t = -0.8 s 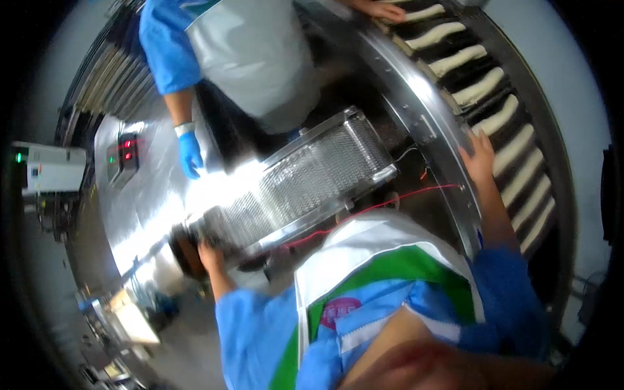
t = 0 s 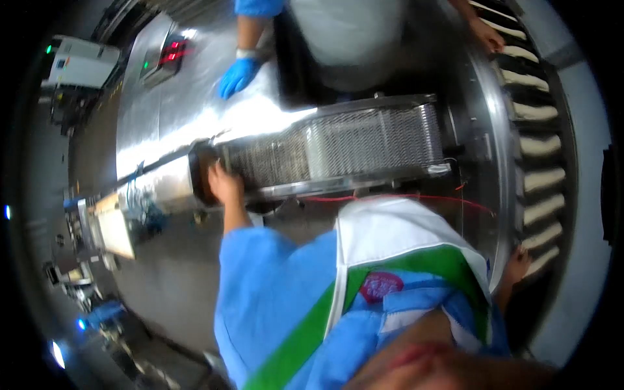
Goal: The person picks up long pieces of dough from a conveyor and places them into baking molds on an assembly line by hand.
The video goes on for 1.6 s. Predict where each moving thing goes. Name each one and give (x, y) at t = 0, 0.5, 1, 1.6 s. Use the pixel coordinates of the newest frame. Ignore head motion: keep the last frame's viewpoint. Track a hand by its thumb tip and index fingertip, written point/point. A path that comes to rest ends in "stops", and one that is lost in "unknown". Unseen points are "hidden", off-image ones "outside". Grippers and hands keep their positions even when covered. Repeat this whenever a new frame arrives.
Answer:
long piece of dough: hidden (231, 171) (237, 165) (440, 172)
left hand: (230, 176)/(217, 162) (226, 177)/(219, 167) (236, 172)/(228, 156) (419, 182)/(427, 117)
right hand: (519, 249)/(526, 250) (518, 240)/(523, 242) (507, 245)/(522, 244) (503, 233)/(530, 216)

